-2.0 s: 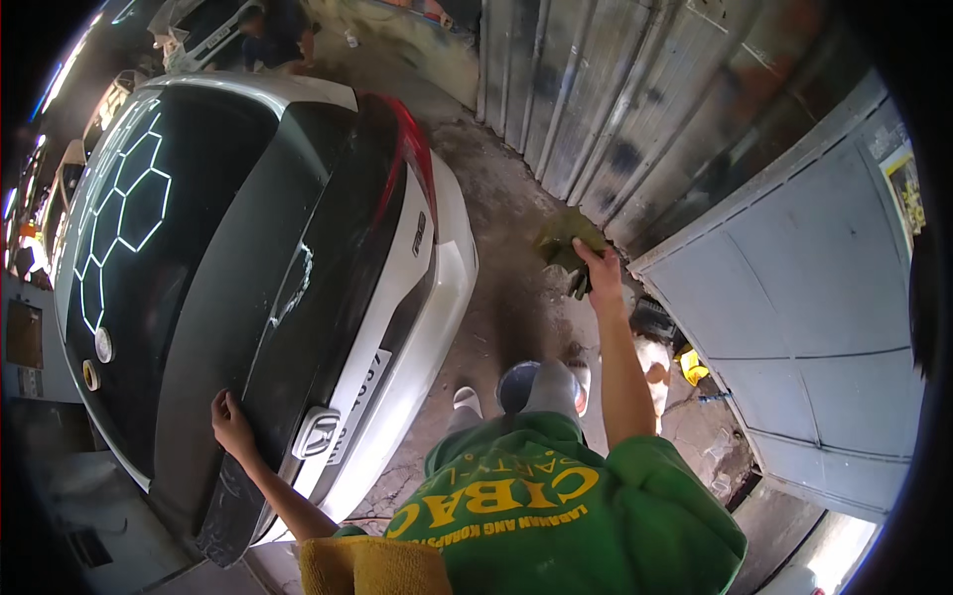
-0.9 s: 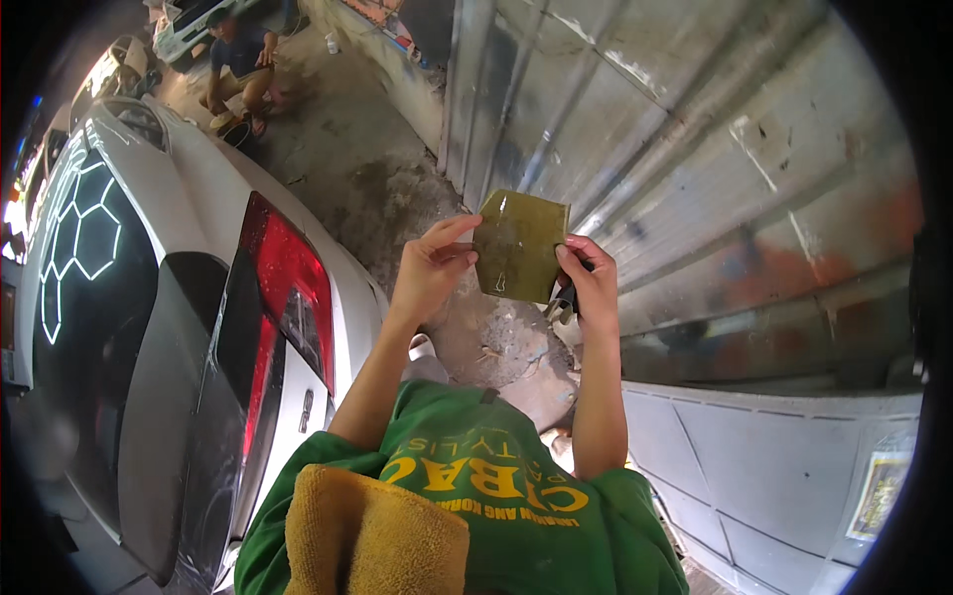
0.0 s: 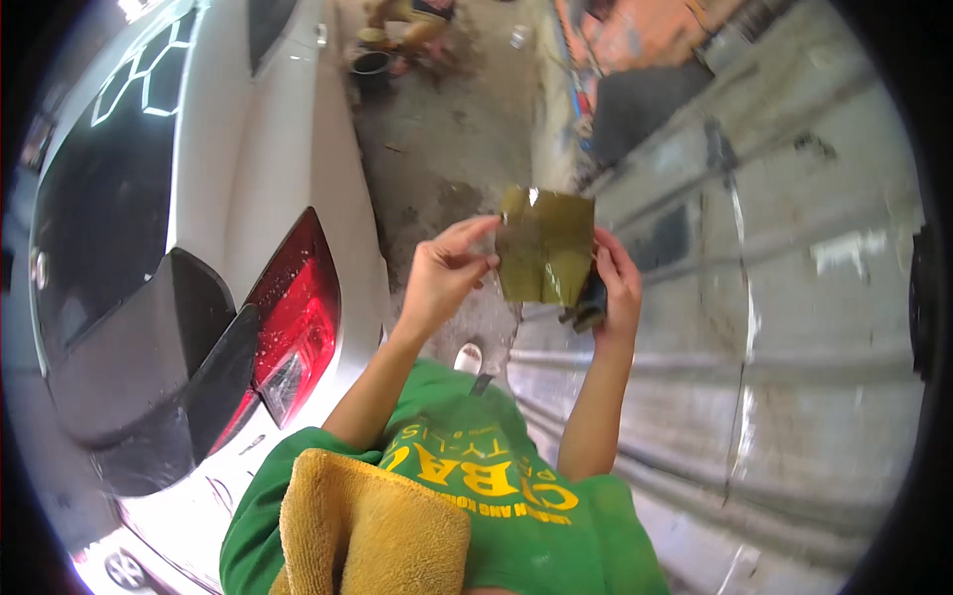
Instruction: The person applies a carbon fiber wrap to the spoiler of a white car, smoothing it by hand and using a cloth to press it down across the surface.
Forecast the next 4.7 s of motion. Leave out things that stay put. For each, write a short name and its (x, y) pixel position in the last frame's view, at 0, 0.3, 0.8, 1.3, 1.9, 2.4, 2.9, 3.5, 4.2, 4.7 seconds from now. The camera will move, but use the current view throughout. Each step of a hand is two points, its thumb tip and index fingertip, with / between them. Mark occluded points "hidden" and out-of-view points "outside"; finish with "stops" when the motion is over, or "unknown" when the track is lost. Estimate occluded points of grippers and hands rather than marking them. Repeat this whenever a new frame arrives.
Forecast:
olive-backed sandpaper sheet: (545, 245) (538, 219) (495, 118) (449, 31) (435, 16) hidden hidden hidden hidden hidden
dark folded sandpaper pad: (587, 305) (573, 261) (516, 141) (453, 45) (444, 33) (425, 164) (409, 156) (429, 170) (336, 265) (175, 424)
left hand: (494, 261)/(497, 217) (501, 210)/(508, 185) (429, 100)/(429, 94) (354, 165)/(347, 170) (412, 141)/(403, 146) (416, 214)/(408, 219) (366, 275)/(356, 280) (209, 282)/(183, 303) (308, 398)/(296, 394) (390, 465)/(381, 467)
right hand: (601, 245)/(593, 228) (568, 222)/(559, 210) (507, 111)/(510, 110) (454, 29)/(457, 29) (448, 18)/(449, 22) (421, 156)/(411, 154) (404, 150)/(402, 145) (420, 163)/(413, 165) (327, 249)/(319, 263) (202, 454)/(176, 447)

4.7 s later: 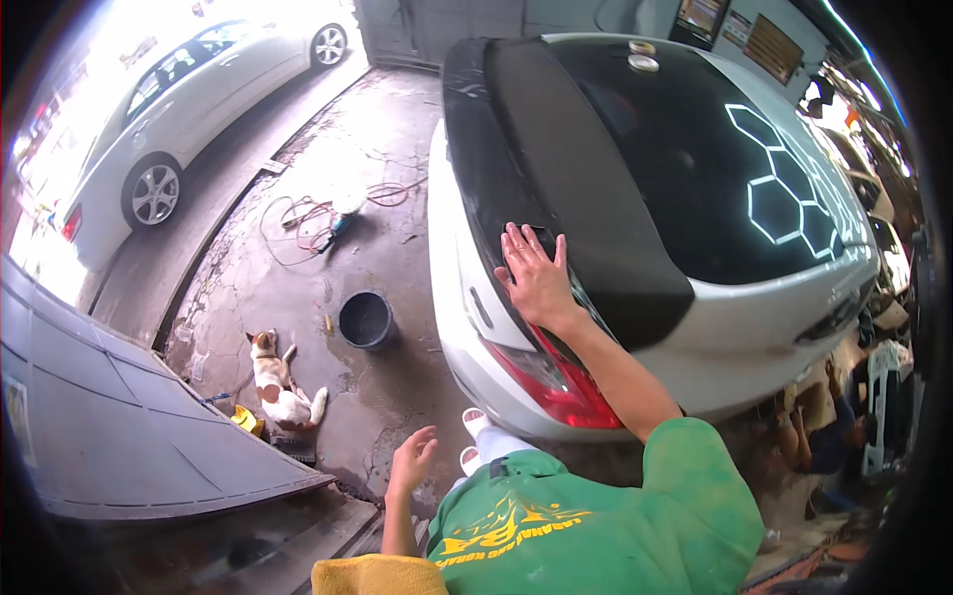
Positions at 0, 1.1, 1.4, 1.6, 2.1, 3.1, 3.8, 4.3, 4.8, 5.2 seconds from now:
dark folded sandpaper pad: (536, 244) (477, 323) (512, 385) (622, 437) (614, 377) (573, 300) (545, 298) (462, 126) hidden hidden
left hand: (433, 441)/(429, 428) (463, 311)/(473, 304) (497, 294)/(524, 302) (544, 204)/(556, 198) (543, 212)/(542, 207) (536, 218)/(542, 199) (469, 124)/(475, 111) (499, 98)/(504, 88) (488, 94)/(488, 83) (483, 96)/(483, 84)
right hand: (502, 266)/(509, 232) (482, 324)/(496, 319) (521, 402)/(527, 392) (616, 435)/(640, 428) (583, 344)/(625, 350) (554, 304)/(584, 295) (525, 296)/(560, 273) (448, 134)/(465, 114) (498, 219)/(522, 212) (521, 243)/(552, 240)

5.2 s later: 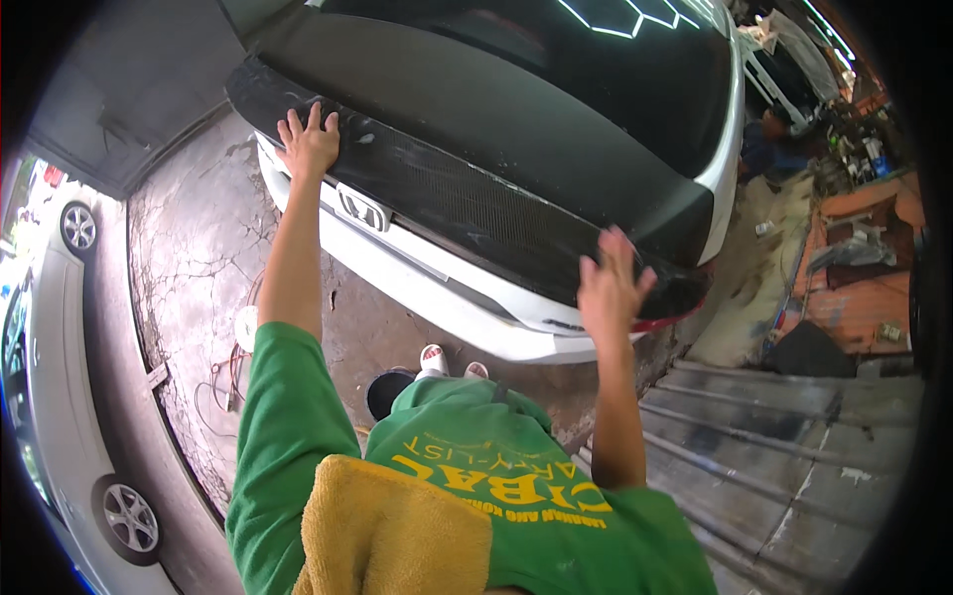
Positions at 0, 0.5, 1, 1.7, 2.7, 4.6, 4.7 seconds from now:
dark folded sandpaper pad: hidden hidden (347, 131) (276, 68) (271, 65) (554, 248) (572, 257)
left hand: (333, 115)/(314, 102) (371, 148)/(356, 123) (268, 75)/(263, 65) (268, 62)/(269, 51) (262, 68)/(268, 57) (477, 183)/(482, 150) (507, 203)/(514, 169)
right hand: (584, 260)/(607, 235) (480, 222)/(488, 185) (335, 171)/(337, 129) (265, 86)/(277, 65) (267, 78)/(275, 62) (548, 249)/(587, 241) (554, 254)/(592, 246)

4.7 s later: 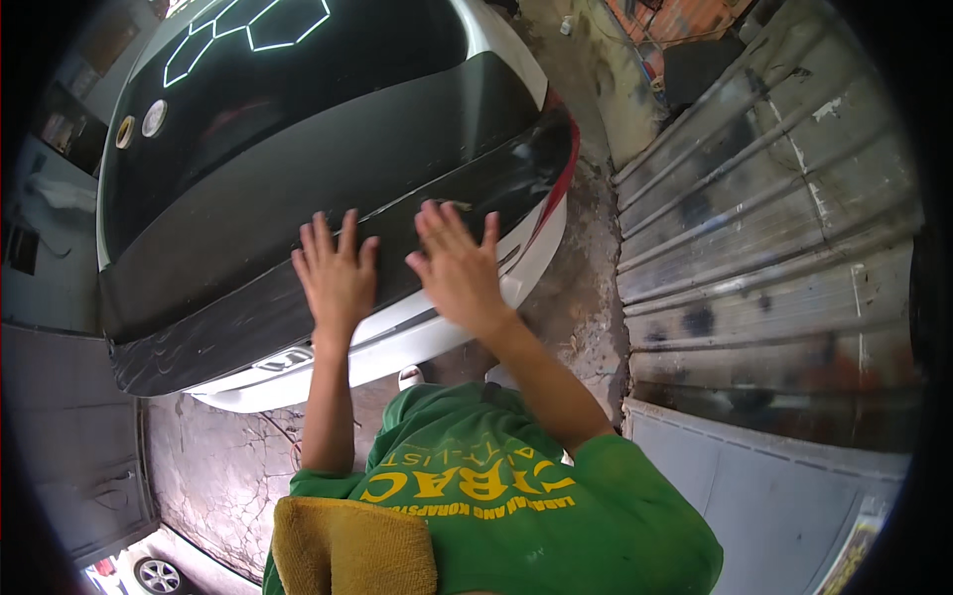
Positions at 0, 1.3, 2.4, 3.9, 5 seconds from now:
dark folded sandpaper pad: (445, 222) (547, 134) (510, 209) (525, 152) (245, 348)
left hand: (359, 245)/(336, 217) (438, 205)/(414, 184) (438, 203)/(413, 186) (441, 201)/(419, 185) (167, 311)/(156, 306)
right hand: (430, 236)/(449, 197) (533, 142)/(535, 119) (514, 248)/(503, 197) (490, 192)/(495, 152) (259, 376)/(231, 346)

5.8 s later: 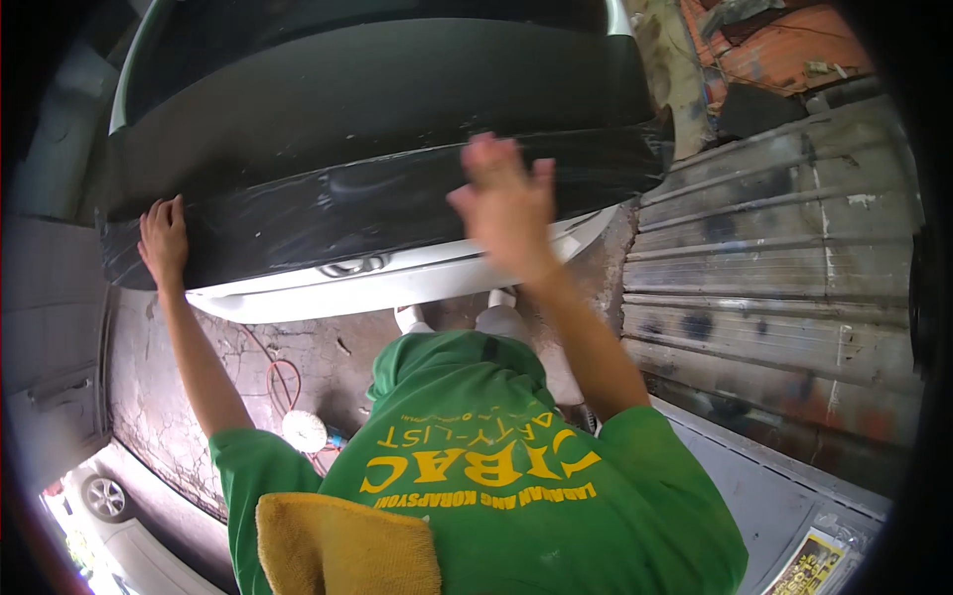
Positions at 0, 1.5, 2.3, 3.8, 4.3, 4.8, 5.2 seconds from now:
dark folded sandpaper pad: hidden (641, 130) (518, 171) (225, 226) (170, 241) (133, 216) (129, 215)
left hand: (182, 201)/(170, 193) (378, 166)/(350, 150) (419, 149)/(386, 136) (126, 229)/(118, 223) (248, 366)/(248, 365) (277, 400)/(284, 400) (234, 376)/(237, 372)
right hand: (461, 191)/(481, 146) (634, 122)/(641, 113) (501, 204)/(512, 156) (241, 268)/(206, 236) (184, 282)/(158, 252) (130, 247)/(128, 219) (128, 244)/(125, 216)

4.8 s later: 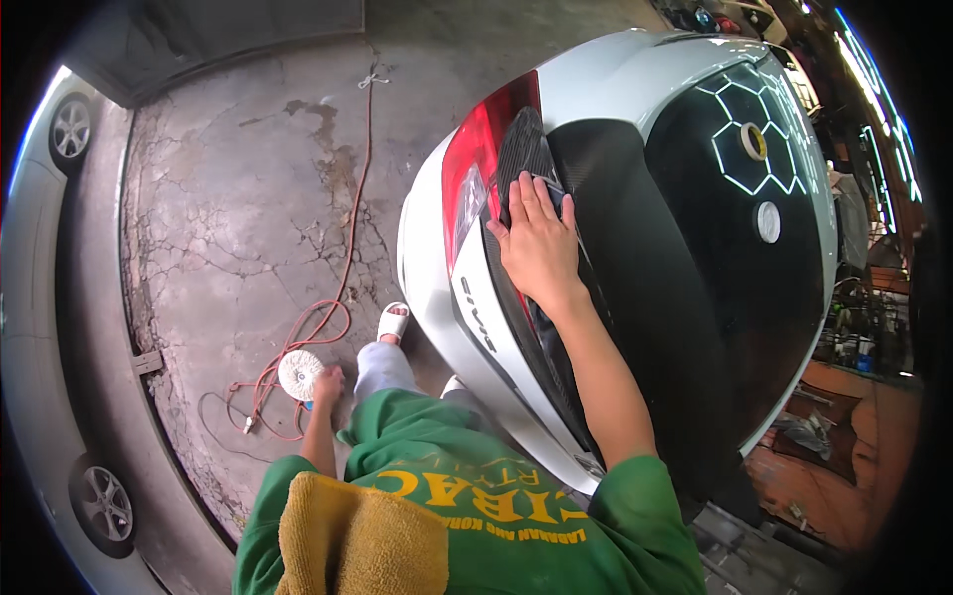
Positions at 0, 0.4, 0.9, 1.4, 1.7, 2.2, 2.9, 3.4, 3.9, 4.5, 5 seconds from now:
dark folded sandpaper pad: (541, 199) (539, 191) (535, 229) (632, 487) (631, 474) (629, 450) (625, 409) hidden hidden (416, 456) hidden
left hand: (337, 368)/(342, 375) (333, 317)/(333, 311) (375, 287)/(373, 285) (572, 211)/(569, 173) (569, 199)/(567, 161) (559, 216)/(555, 178) (603, 295)/(602, 251) (583, 246)/(577, 198) (595, 265)/(602, 223) (705, 365)/(712, 339) (718, 377)/(725, 350)
right hand: (498, 207)/(521, 174) (499, 198)/(520, 163) (499, 255)/(520, 209) (620, 473)/(646, 469) (549, 335)/(592, 331) (657, 482)/(667, 486) (609, 410)/(640, 403) (620, 442)/(643, 449) (598, 541)/(590, 542) (418, 460)/(416, 466) (418, 439)/(419, 440)

